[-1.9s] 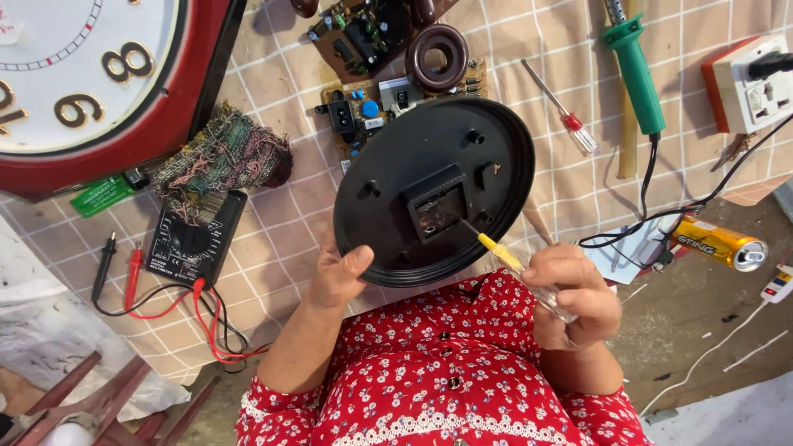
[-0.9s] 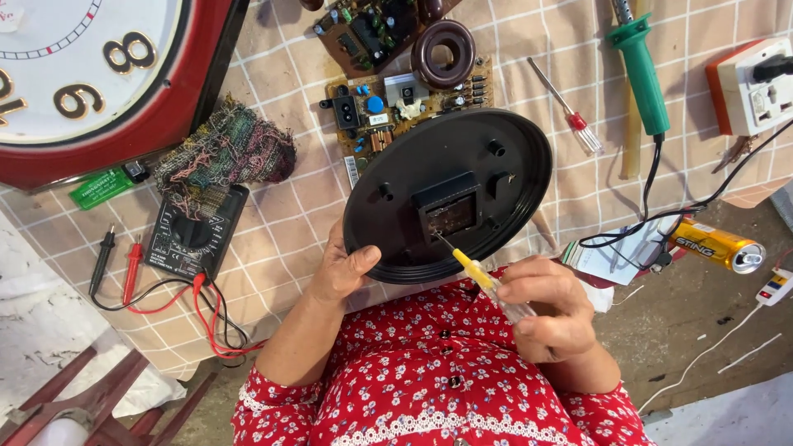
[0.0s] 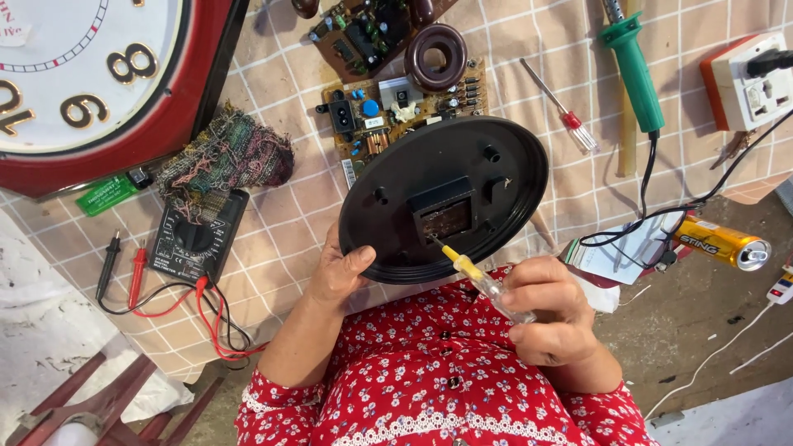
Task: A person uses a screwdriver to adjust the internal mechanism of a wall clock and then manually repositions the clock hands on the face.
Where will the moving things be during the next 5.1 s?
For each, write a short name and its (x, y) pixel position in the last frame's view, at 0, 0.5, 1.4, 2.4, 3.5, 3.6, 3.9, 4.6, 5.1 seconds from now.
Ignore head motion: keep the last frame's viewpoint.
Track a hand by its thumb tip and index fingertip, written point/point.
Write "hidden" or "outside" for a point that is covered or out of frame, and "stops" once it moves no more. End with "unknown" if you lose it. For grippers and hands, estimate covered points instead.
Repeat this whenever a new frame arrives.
round black clock back plate: (444, 201) (443, 202) (439, 207) (439, 204) (487, 232) (484, 234) (488, 240) (484, 242) (474, 216)
yellow and clear screwdriver: (483, 282) (485, 279) (493, 256) (522, 268) hidden hidden hidden hidden hidden
left hand: (375, 248)/(369, 213) (376, 248)/(365, 210) (380, 267)/(369, 217) (367, 245)/(368, 206) (457, 282)/(467, 266) (466, 259)/(467, 250) (475, 265)/(470, 262) (477, 274)/(463, 273) (462, 262)/(403, 206)
right hand: (510, 337)/(506, 340) (502, 322)/(526, 309) (539, 274)/(551, 280) (575, 290)/(597, 313) (548, 253)/(544, 209) (534, 272)/(535, 223) (515, 298)/(531, 256) (496, 315)/(526, 277) (556, 244)/(546, 205)

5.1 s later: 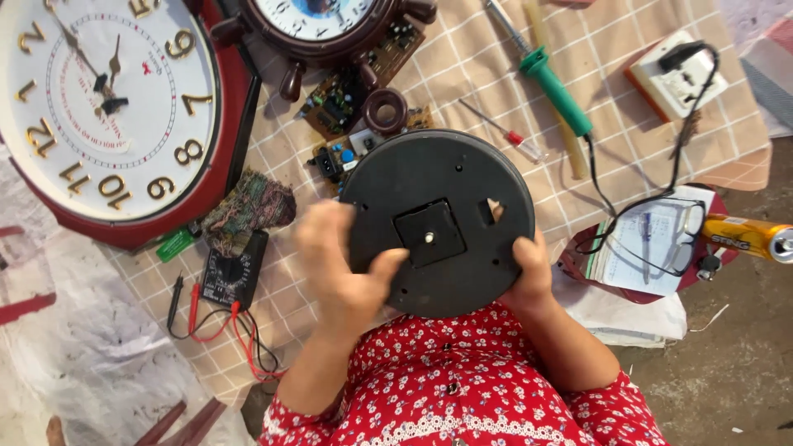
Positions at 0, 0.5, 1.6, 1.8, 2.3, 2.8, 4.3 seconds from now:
round black clock back plate: (436, 223) (362, 191) (378, 181) (384, 185) (392, 215) (399, 247) (360, 212)
yellow and clear screwdriver: hidden (500, 184) hidden hidden (480, 144) stops
left hand: (398, 249)/(344, 209) (321, 248)/(317, 206) (383, 262)/(385, 244) (377, 271)/(374, 248) (387, 290)/(385, 298) (394, 316)/(394, 307) (312, 258)/(329, 221)
right hand: (509, 237)/(498, 206) (489, 127)/(469, 108) (383, 200)/(397, 197) (395, 205)/(401, 190) (405, 228)/(434, 231) (439, 264)/(457, 291) outside

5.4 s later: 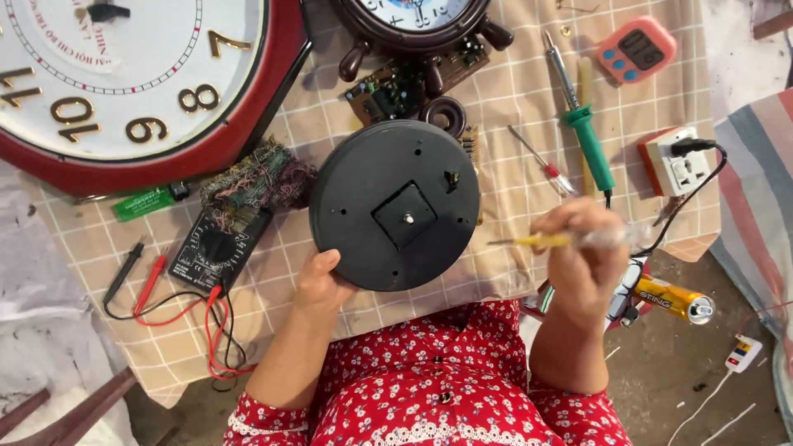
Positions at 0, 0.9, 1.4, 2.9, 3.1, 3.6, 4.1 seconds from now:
round black clock back plate: (395, 206) (403, 209) (407, 214) (425, 212) (420, 208) (416, 212) (419, 215)
yellow and clear screwdriver: (564, 239) (496, 230) (491, 205) (524, 260) (512, 252) (535, 272) (418, 259)
left hand: (340, 251)/(348, 207) (350, 259)/(356, 215) (354, 266)/(359, 224) (353, 258)/(365, 212) (352, 259)/(361, 212) (358, 262)/(370, 226) (368, 274)/(368, 231)
right hand: (569, 247)/(578, 224) (496, 240)/(504, 231) (486, 212)/(503, 204) (529, 273)/(537, 260) (533, 279)/(522, 270) (564, 288)/(573, 286) (438, 289)/(439, 278)

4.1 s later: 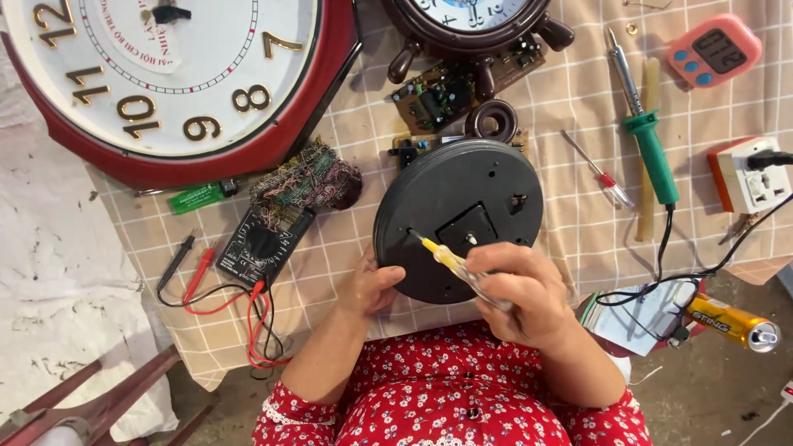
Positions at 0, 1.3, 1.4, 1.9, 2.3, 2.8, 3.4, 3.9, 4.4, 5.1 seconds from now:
round black clock back plate: (458, 221) (458, 223) (458, 222) (464, 257) (458, 260) (468, 249) (485, 257) (476, 274) (437, 275) (432, 279)
yellow and clear screwdriver: (460, 268) (460, 266) (461, 265) (451, 304) (534, 287) (552, 273) (536, 277) (593, 247) (495, 186) (599, 238)
left hand: (403, 276)/(405, 233) (408, 274)/(411, 236) (409, 273)/(411, 233) (407, 287)/(413, 253) (399, 269)/(402, 242) (404, 189)/(409, 170) (475, 209)/(458, 186) (448, 233)/(435, 210) (377, 169)/(378, 164) (416, 262)/(388, 239)
right hand: (481, 301)/(482, 289) (460, 288)/(475, 280) (462, 288)/(484, 277) (448, 327)/(452, 328) (550, 310)/(557, 308) (583, 276)/(580, 271) (555, 280)/(549, 267) (634, 260)/(627, 244) (499, 190)/(514, 164) (621, 245)/(637, 233)

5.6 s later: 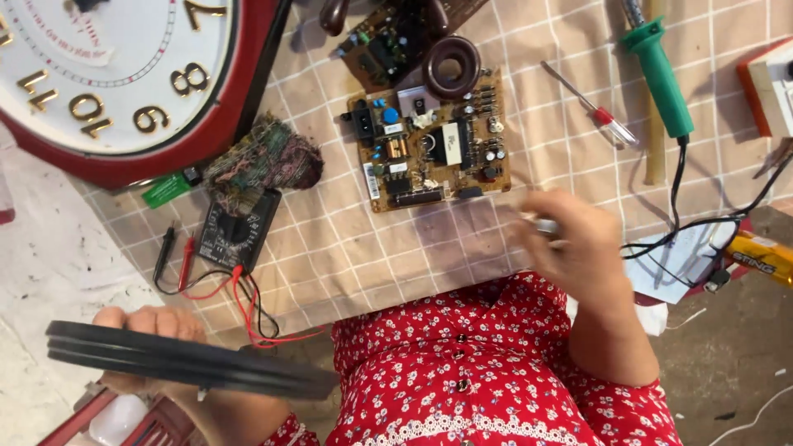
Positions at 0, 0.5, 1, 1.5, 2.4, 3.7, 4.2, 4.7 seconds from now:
round black clock back plate: (188, 361) (240, 353) (314, 312) (338, 297) (388, 265) (430, 222) stops
yellow and clear screwdriver: (543, 227) (550, 227) hidden hidden hidden (439, 285) (585, 275) (568, 282)
dark brown plastic ring: (451, 66) (451, 66) (451, 76) (509, 31) (512, 21) stops
left hand: (109, 373)/(117, 353) (161, 358)/(159, 306) (229, 311)/(228, 259) (263, 304)/(265, 268) (321, 264)/(318, 222) (402, 295)/(407, 280) (379, 203)/(377, 198) (378, 201)/(372, 178)
right hand: (512, 225)/(519, 211) (465, 197)/(456, 195) (428, 111)/(454, 36) (498, 65)/outside (508, 52)/(480, 50) (402, 285)/(394, 292) (540, 271)/(522, 242) (555, 298)/(525, 234)

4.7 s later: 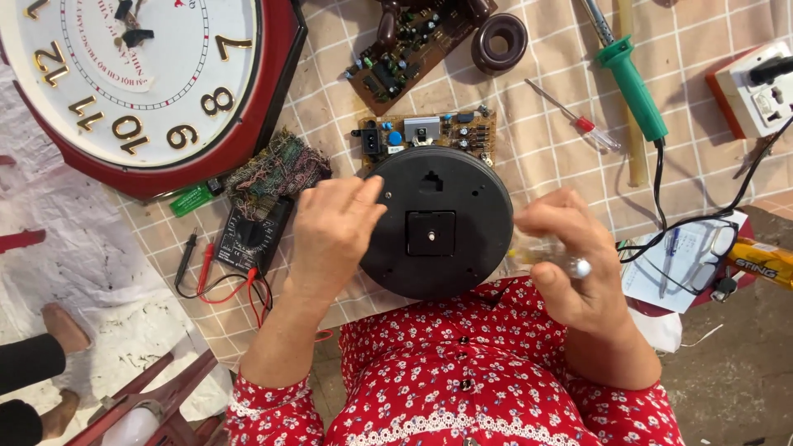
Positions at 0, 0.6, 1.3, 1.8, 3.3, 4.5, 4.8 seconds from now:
yellow and clear screwdriver: (551, 259) (447, 234) (414, 244) (415, 242) (422, 225) (576, 205) (574, 207)
small silver screw: (388, 195) (388, 195) (375, 213) (377, 213) (386, 210) hidden hidden
left hand: (383, 201)/(378, 180) (388, 225)/(385, 191) (380, 233)/(386, 197) (377, 234)/(386, 203) (385, 228)/(391, 200) (438, 160)/(429, 163) (474, 114)/(476, 111)
right hand: (539, 272)/(513, 221) (440, 259)/(453, 235) (417, 276)/(429, 251) (410, 280)/(435, 232) (411, 240)/(449, 224) (635, 193)/(622, 187) (629, 199)/(614, 192)

